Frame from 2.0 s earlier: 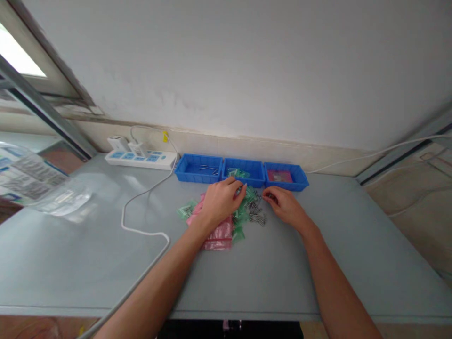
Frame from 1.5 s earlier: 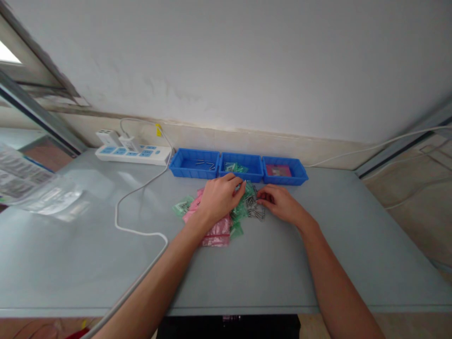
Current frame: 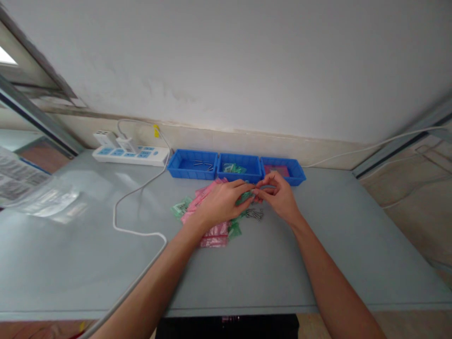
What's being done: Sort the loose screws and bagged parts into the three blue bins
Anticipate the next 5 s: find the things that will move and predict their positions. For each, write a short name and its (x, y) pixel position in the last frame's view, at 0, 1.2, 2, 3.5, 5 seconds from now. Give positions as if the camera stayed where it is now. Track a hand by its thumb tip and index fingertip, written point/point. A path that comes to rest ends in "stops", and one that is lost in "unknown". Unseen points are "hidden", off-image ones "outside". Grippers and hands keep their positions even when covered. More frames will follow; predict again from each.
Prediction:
loose metal screw: (261, 188) hidden hidden hidden (205, 163)
left hand: (251, 197)/(256, 189) (238, 183)/(240, 184) (244, 190)/(245, 190) (236, 178)/(237, 178) (209, 162)/(207, 162)
right hand: (252, 190)/(265, 183) (262, 205)/(253, 199) (260, 194)/(256, 187) (260, 196)/(256, 197) (255, 191)/(257, 190)

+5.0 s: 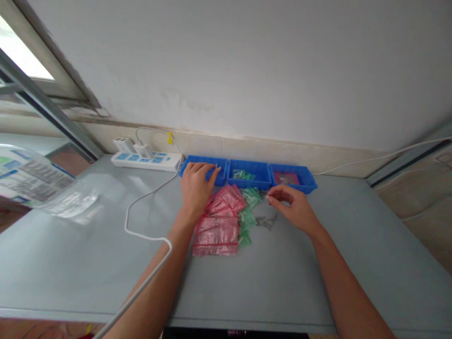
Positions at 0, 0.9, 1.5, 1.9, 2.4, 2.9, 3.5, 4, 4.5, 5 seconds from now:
pink parts bag: (216, 236) (216, 236) (212, 238) (222, 222) (256, 201) (287, 190) (314, 166) (298, 172) (296, 173) (292, 176)
left hand: (220, 168)/(218, 168) (255, 194)/(256, 192) (233, 191)/(237, 189) (236, 189)/(240, 183) (247, 191)/(251, 179) (268, 190)/(274, 182) (278, 172)/(281, 165) (272, 189)/(276, 187) (269, 195)/(275, 191) (265, 199)/(270, 186)
right hand: (266, 198)/(268, 197) (259, 207)/(258, 205) (231, 230)/(242, 220) (235, 211)/(239, 210) (269, 188)/(272, 186) (293, 179)/(296, 180) (311, 175)/(314, 174) (297, 177)/(294, 177) (292, 180)/(292, 179) (291, 181)/(288, 177)

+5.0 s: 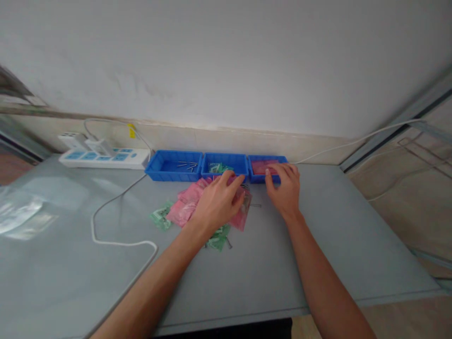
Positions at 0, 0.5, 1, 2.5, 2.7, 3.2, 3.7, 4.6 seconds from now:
pink parts bag: (240, 214) (231, 197) (250, 180) (265, 168) (264, 167) (264, 167) (264, 167) hidden
pink parts bag: hidden hidden hidden (237, 201) (237, 201) (227, 207) (243, 181) (268, 162)
left hand: (241, 192)/(246, 179) (243, 178)/(238, 166) (247, 182)/(242, 165) (242, 199)/(235, 187) (242, 202)/(235, 191) (230, 189)/(233, 176) (237, 172)/(229, 168) (245, 195)/(250, 190)
right hand: (267, 172)/(265, 168) (244, 188)/(243, 175) (253, 183)/(259, 181) (269, 172)/(269, 168) (262, 177)/(258, 172) (236, 209)/(237, 192) (250, 181)/(252, 180) (283, 161)/(279, 156)

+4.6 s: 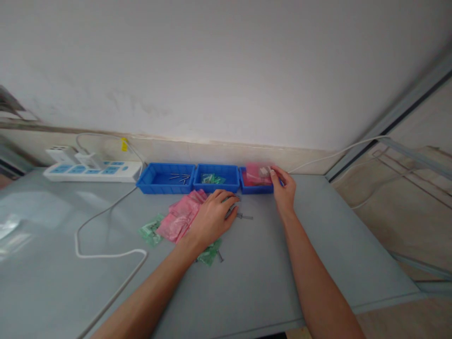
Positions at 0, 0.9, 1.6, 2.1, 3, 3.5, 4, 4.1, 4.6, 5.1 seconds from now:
pink parts bag: hidden (184, 216) (190, 212) (188, 209) (242, 207) (247, 211) (256, 205) (260, 199) (276, 170) (257, 177)
pink parts bag: hidden hidden (169, 236) (159, 230) (243, 221) (252, 218) stops
left hand: (236, 206)/(241, 202) (237, 207)/(241, 203) (196, 222)/(195, 200) (198, 210)/(196, 185) (239, 204)/(238, 200) (242, 207)/(241, 209) (253, 199)/(249, 194) (253, 194)/(248, 197) (244, 176)/(246, 177) (238, 206)/(232, 199)
right hand: (272, 173)/(268, 168) (245, 186)/(247, 182) (202, 222)/(199, 210) (205, 215)/(205, 196) (248, 202)/(245, 193) (253, 201)/(251, 200) (262, 196)/(263, 179) (266, 193)/(268, 173) (276, 173)/(277, 169) (252, 181)/(252, 182)

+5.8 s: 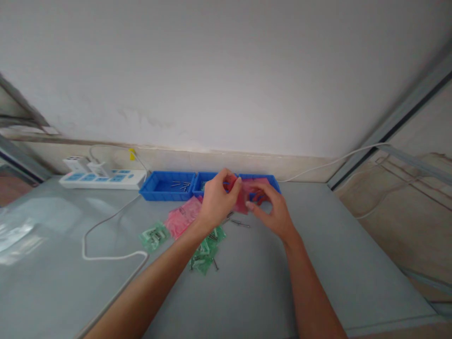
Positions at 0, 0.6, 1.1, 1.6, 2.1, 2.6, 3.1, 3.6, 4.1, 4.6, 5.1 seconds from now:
pink parts bag: (242, 197) (260, 177) (257, 183) (256, 183) (254, 185) (254, 184) (253, 186) (253, 186) (253, 186) (253, 186) hidden
pink parts bag: (184, 218) (184, 218) (184, 218) (184, 218) (184, 218) (184, 218) (192, 213) (190, 218) (173, 213) (205, 198) (252, 186)
left hand: (242, 180)/(238, 185) (244, 194)/(247, 189) (246, 197)/(247, 187) (251, 197)/(247, 186) (248, 197)/(245, 188) (235, 202)/(238, 196) (207, 216)/(207, 208) (205, 219)/(209, 208) (190, 205)/(198, 193) (209, 197)/(204, 176) (239, 198)/(244, 193)
right hand: (245, 205)/(247, 186) (262, 178)/(266, 173) (261, 184)/(261, 184) (261, 184)/(262, 180) (261, 185)/(263, 182) (250, 190)/(248, 184) (238, 198)/(238, 193) (237, 198)/(233, 191) (218, 209)/(212, 203) (219, 205)/(229, 189) (264, 176)/(263, 176)

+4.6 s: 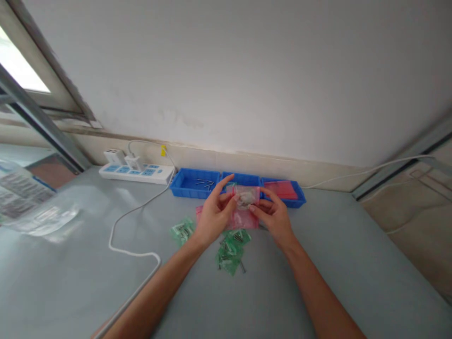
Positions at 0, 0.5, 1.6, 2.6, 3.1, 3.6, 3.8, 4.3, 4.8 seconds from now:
pink parts bag: (245, 198) (282, 189) (276, 189) (281, 192) (281, 192) (281, 192) (281, 192) (281, 192) hidden
pink parts bag: (240, 219) (240, 219) (240, 219) (222, 207) (228, 212) (229, 201) (245, 201) (291, 182) (279, 187)
left hand: (241, 197)/(234, 176) (266, 200)/(269, 196) (254, 210)/(258, 204) (229, 215)/(237, 211) (222, 192)/(226, 183) (232, 189)/(228, 183) (241, 182)/(237, 176) (264, 197)/(268, 190) (265, 204)/(267, 196)
right hand: (250, 205)/(257, 190) (293, 180)/(290, 180) (269, 191)/(271, 195) (250, 208)/(244, 207) (249, 207)/(244, 206) (252, 208)/(246, 195) (248, 209)/(247, 199) (288, 187)/(290, 183) (277, 191)/(276, 190)

